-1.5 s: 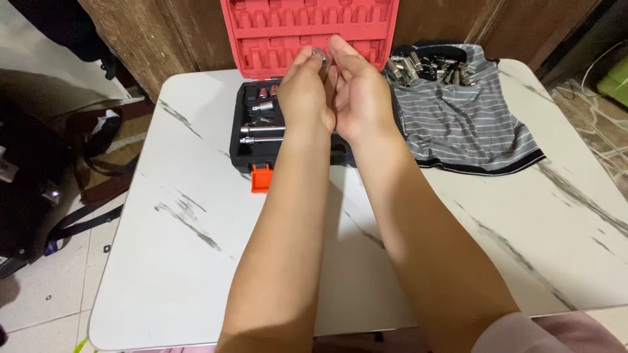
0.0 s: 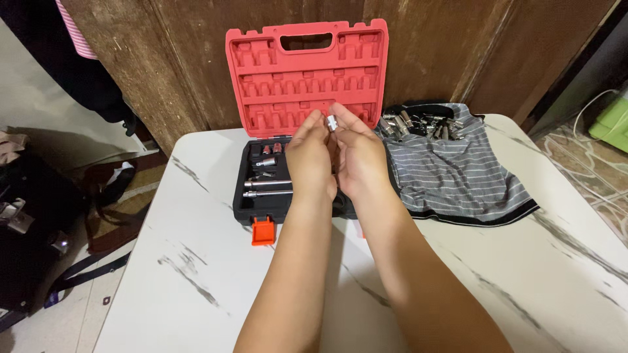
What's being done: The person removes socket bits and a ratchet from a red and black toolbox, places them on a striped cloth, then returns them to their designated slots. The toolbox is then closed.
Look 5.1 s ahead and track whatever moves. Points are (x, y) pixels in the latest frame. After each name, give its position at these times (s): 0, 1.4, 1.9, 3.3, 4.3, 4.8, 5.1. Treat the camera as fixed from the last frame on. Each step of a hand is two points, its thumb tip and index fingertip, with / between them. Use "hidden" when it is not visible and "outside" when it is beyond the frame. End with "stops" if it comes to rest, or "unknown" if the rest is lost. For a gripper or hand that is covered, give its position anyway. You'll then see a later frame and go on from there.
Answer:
short chrome socket: (332, 123) (324, 123) (326, 123) (310, 133) (298, 138) (292, 144) (293, 146)
left hand: (321, 124)/(319, 110) (316, 126)/(315, 112) (318, 127)/(315, 113) (304, 135)/(308, 122) (256, 137)/(267, 130) (257, 137)/(273, 133) (257, 137)/(273, 133)
right hand: (338, 129)/(332, 106) (334, 126)/(329, 107) (337, 130)/(331, 110) (319, 141)/(318, 121) (303, 146)/(298, 134) (299, 149)/(296, 141) (301, 149)/(295, 141)

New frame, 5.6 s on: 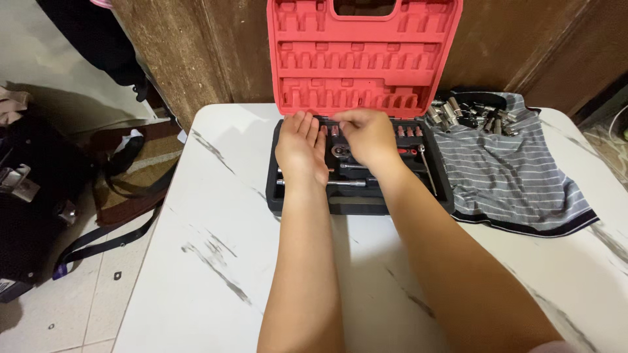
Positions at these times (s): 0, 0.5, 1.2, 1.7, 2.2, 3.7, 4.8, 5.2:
left hand: (287, 117)/(303, 112) (298, 110)/(319, 97) (320, 113)/(344, 100) (394, 101)/(401, 95) (473, 135)/(467, 133) (472, 160)/(454, 137) (471, 131)/(464, 112) (461, 116)/(456, 104)
right hand: (342, 124)/(337, 117) (381, 103)/(370, 94) (405, 101)/(389, 90) (460, 97)/(449, 88) (490, 127)/(485, 119) (484, 161)/(480, 143) (503, 135)/(502, 124) (495, 120)/(501, 107)

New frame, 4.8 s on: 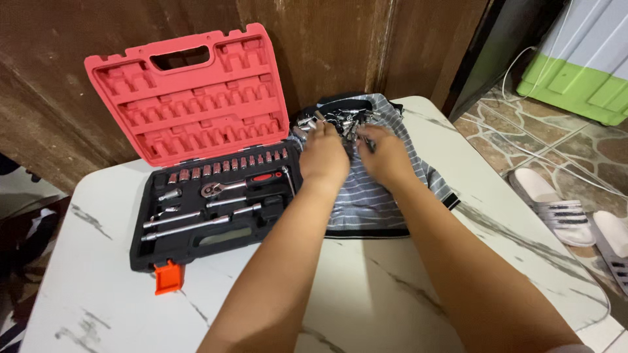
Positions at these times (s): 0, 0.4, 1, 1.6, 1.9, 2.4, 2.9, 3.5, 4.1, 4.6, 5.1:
grey striped cloth: (373, 172) (373, 172) (373, 172) (369, 172) (372, 178) (379, 189) (382, 198) stops
pile of metal socket bits: (341, 126) (341, 121) (338, 122) (343, 126) (344, 131) (349, 143) (351, 154) (352, 160) stops
chrome socket bit: hidden hidden hidden hidden hidden hidden hidden hidden (330, 170) (334, 159) (340, 159)
left hand: (335, 143)/(327, 127) (329, 130)/(324, 120) (333, 134)/(329, 128) (336, 141)/(336, 139) (339, 148)/(340, 145) (346, 160)/(343, 156) (346, 172)/(345, 163) (344, 172)/(344, 156) (311, 141)/(319, 132) (332, 152)/(343, 151) (334, 158)/(345, 151)
right hand: (358, 142)/(357, 131) (354, 128)/(357, 116) (341, 130)/(347, 113) (346, 137)/(349, 126) (352, 145)/(353, 133) (355, 156)/(357, 143) (360, 168)/(360, 153) (362, 162)/(359, 153) (338, 182)/(334, 166) (337, 165)/(335, 158) (347, 149)/(345, 146)

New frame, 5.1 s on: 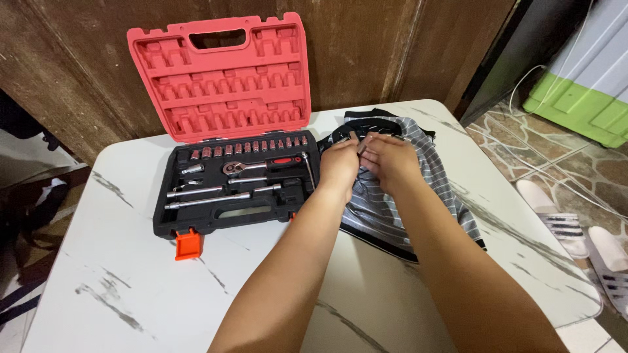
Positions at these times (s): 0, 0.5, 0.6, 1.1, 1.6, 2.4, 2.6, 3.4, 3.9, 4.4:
red and black toolbox: (240, 138) (240, 138) (240, 138) (240, 138) (240, 138) (240, 138) (240, 138) (251, 138) (254, 139) (256, 140)
chrome socket bit: (361, 147) (352, 153) (350, 156) hidden hidden hidden hidden hidden hidden hidden
left hand: (355, 145)/(366, 140) (325, 134)/(342, 139) (320, 132)/(338, 134) (269, 140)/(294, 128) (223, 154)/(246, 138) (207, 174)/(192, 157) (208, 176)/(192, 158) (188, 129)/(174, 129) (164, 110)/(178, 124) (163, 112)/(180, 127)
right hand: (369, 138)/(367, 136) (354, 154)/(356, 145) (354, 150)/(356, 144) (338, 130)/(328, 126) (304, 138)/(289, 136) (276, 169)/(284, 149) (272, 176)/(286, 153) (288, 120)/(322, 97) (309, 99)/(305, 109) (312, 100)/(310, 116)

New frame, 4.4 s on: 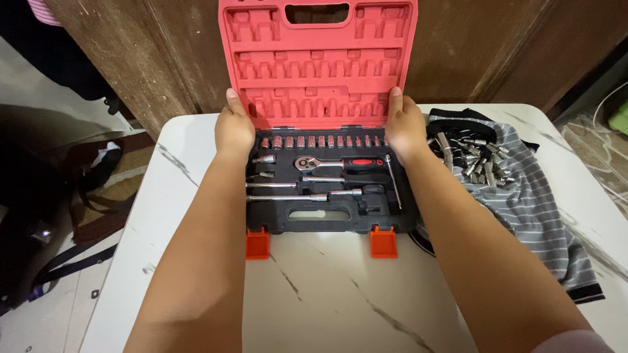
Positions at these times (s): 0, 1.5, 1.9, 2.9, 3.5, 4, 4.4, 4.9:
red and black toolbox: (321, 129) (316, 152) (316, 155) (296, 164) (297, 170) (291, 174) (289, 176) (295, 176)
left hand: (230, 89)/(241, 107) (227, 120)/(240, 136) (228, 125)/(239, 138) (211, 160)/(221, 165) (211, 173)/(221, 177) (211, 178)/(219, 181) (212, 182)/(220, 185) (260, 166)/(260, 160)
right hand: (397, 91)/(386, 108) (388, 120)/(393, 129) (387, 124)/(392, 129) (358, 119)/(366, 126) (361, 140)/(368, 129) (357, 154)/(356, 140) (355, 160)/(354, 147) (336, 186)/(365, 163)

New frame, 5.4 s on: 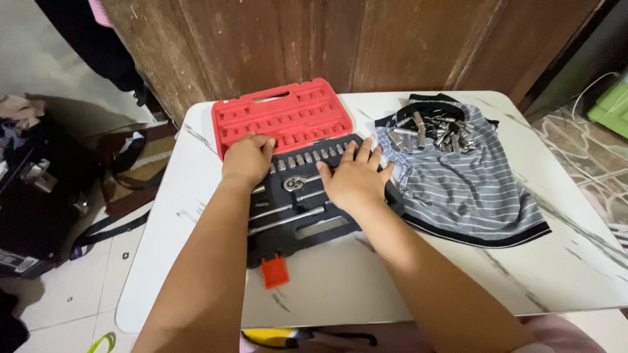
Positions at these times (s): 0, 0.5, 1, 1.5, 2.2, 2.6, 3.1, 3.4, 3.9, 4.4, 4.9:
red and black toolbox: (297, 151) (292, 151) (291, 153) (294, 147) (269, 162) (268, 167) (267, 168) (272, 169) (275, 172) (268, 182) (266, 181)
left hand: (270, 141)/(270, 142) (265, 143)/(267, 142) (236, 140)/(231, 140) (227, 148)/(224, 149) (201, 180)/(180, 179) (212, 202)/(181, 208) (251, 150)/(231, 152) (280, 135)/(276, 125) (287, 135)/(284, 124) (265, 141)/(257, 131) (253, 146)/(239, 140)
right hand: (321, 165)/(356, 142) (318, 159)/(348, 134) (340, 151)/(357, 139) (361, 146)/(371, 148) (333, 137)/(336, 133) (324, 126)/(323, 123) (323, 124)/(333, 113) (316, 153)/(346, 129) (311, 178)/(344, 153) (321, 155)/(326, 134) (313, 145)/(310, 127)

